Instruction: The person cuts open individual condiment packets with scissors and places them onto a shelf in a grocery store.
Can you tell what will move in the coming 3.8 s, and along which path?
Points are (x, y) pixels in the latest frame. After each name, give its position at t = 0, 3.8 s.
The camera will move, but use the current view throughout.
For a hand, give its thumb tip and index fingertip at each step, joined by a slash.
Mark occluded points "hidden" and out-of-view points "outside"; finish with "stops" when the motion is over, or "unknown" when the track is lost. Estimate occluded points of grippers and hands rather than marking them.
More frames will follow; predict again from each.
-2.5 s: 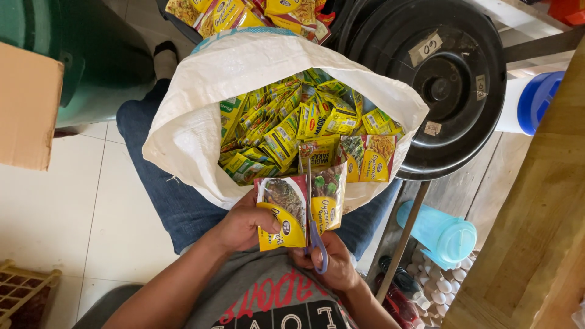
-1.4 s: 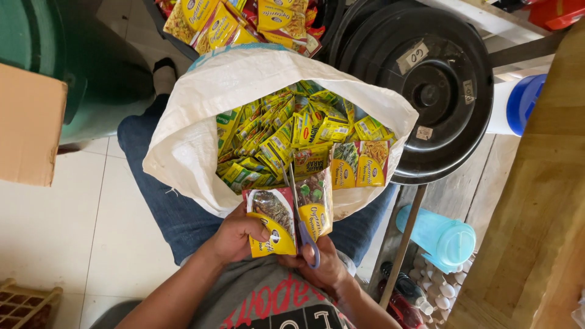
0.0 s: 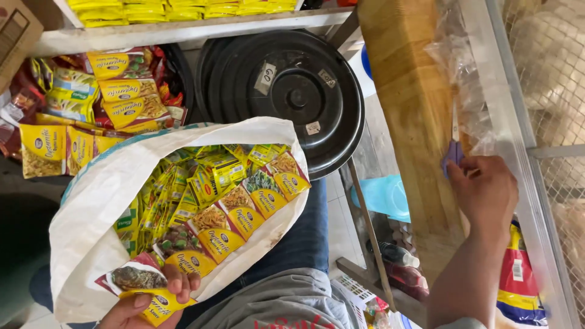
yellow oyster sauce packet with dark dish picture: (144, 289) outside
right hand: (450, 166)/(464, 169) outside

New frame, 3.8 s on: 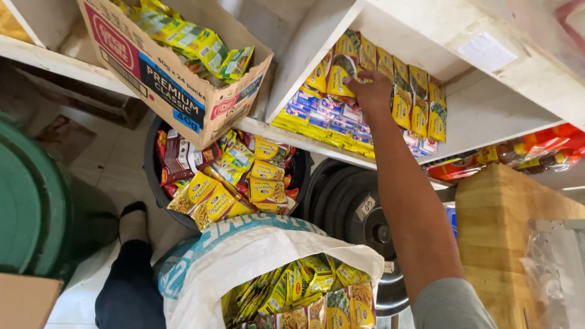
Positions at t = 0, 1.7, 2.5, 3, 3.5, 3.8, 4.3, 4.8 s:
yellow oyster sauce packet with broccoli picture: (266, 323) outside outside outside outside outside stops
strip of four yellow oyster sauce packets: (327, 313) (327, 313) (326, 316) (312, 311) (313, 316) stops
right hand: (347, 80)/(356, 78) outside unknown

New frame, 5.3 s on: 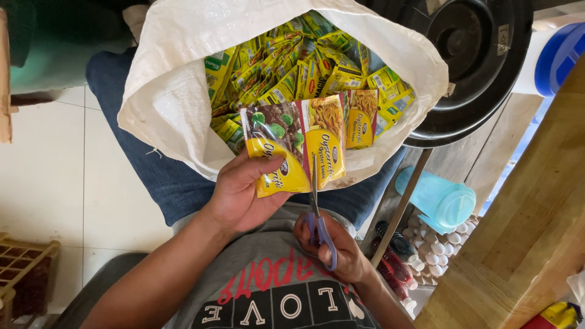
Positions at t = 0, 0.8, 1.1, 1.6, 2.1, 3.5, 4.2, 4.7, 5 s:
purple-handled scissors: (315, 211) (313, 209) (314, 207) (312, 205) (313, 199) (310, 199) (315, 199) (311, 190) (305, 189)
yellow oyster sauce packet with broccoli picture: (276, 149) (277, 150) (279, 153) (279, 156) (280, 160) (278, 174) (282, 180) (278, 181) (274, 182)
strip of four yellow oyster sauce packets: (343, 126) (342, 128) (342, 130) (341, 132) (341, 135) (336, 138) stops
left hand: (274, 158)/(291, 135) (275, 162)/(287, 142) (276, 165)/(288, 148) (276, 168)/(289, 153) (277, 171)/(292, 153) (273, 184)/(291, 166) (275, 189)/(295, 173) (271, 190)/(292, 173) (268, 190)/(289, 173)
right hand: (325, 254)/(308, 241) (317, 249)/(306, 238) (318, 246)/(307, 236) (317, 242)/(306, 233) (321, 237)/(304, 227) (319, 235)/(299, 224) (320, 232)/(292, 218) (325, 227)/(295, 215) (315, 224)/(288, 203)

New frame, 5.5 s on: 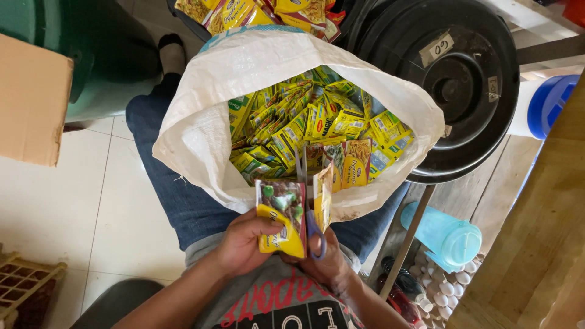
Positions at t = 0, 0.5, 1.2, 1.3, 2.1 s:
purple-handled scissors: (308, 210) (327, 252) (582, 268) outside outside
yellow oyster sauce packet with broccoli picture: (282, 217) (216, 179) (249, 175) (256, 175) (364, 162)
strip of four yellow oyster sauce packets: (337, 169) (303, 181) stops
left hand: (275, 224)/(292, 209) (223, 190)/(237, 170) (253, 172)/(267, 164) (257, 177)/(271, 161) (353, 174)/(356, 162)
right hand: (323, 242)/(291, 216) (349, 291)/(337, 274) outside outside (383, 182)/(390, 171)

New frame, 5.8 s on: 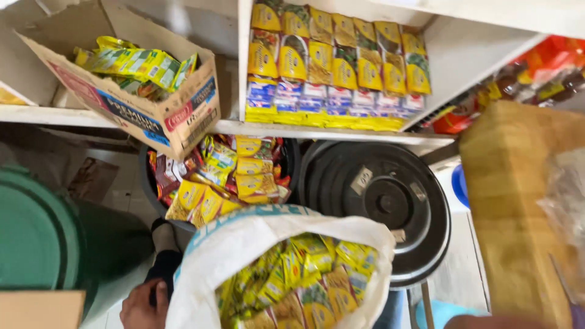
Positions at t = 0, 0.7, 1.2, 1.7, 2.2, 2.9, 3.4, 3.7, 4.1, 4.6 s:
purple-handled scissors: (572, 300) (572, 300) (572, 300) (572, 300) (552, 321) outside outside outside outside outside
strip of four yellow oyster sauce packets: (302, 308) (302, 308) (298, 302) (292, 297) (287, 282) (290, 277) (297, 284) (298, 288) (296, 290) (294, 293)
left hand: (163, 285)/(157, 280) outside outside (279, 328)/(272, 318) (258, 327)/(264, 308) (254, 323)/(266, 298) (268, 327)/(277, 307) outside/(280, 309) outside/(277, 311) outside/(275, 315)

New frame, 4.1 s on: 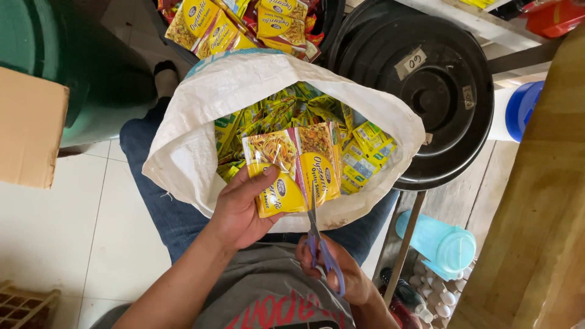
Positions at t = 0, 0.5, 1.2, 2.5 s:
strip of four yellow oyster sauce packets: (297, 168) (294, 170) (298, 182) (301, 197)
left hand: (268, 170)/(281, 157) (265, 175)/(277, 161) (271, 187)/(283, 169) (275, 200)/(285, 186)
right hand: (333, 278)/(307, 261) (320, 273)/(309, 269) (324, 274)/(305, 267) (317, 269)/(300, 263)

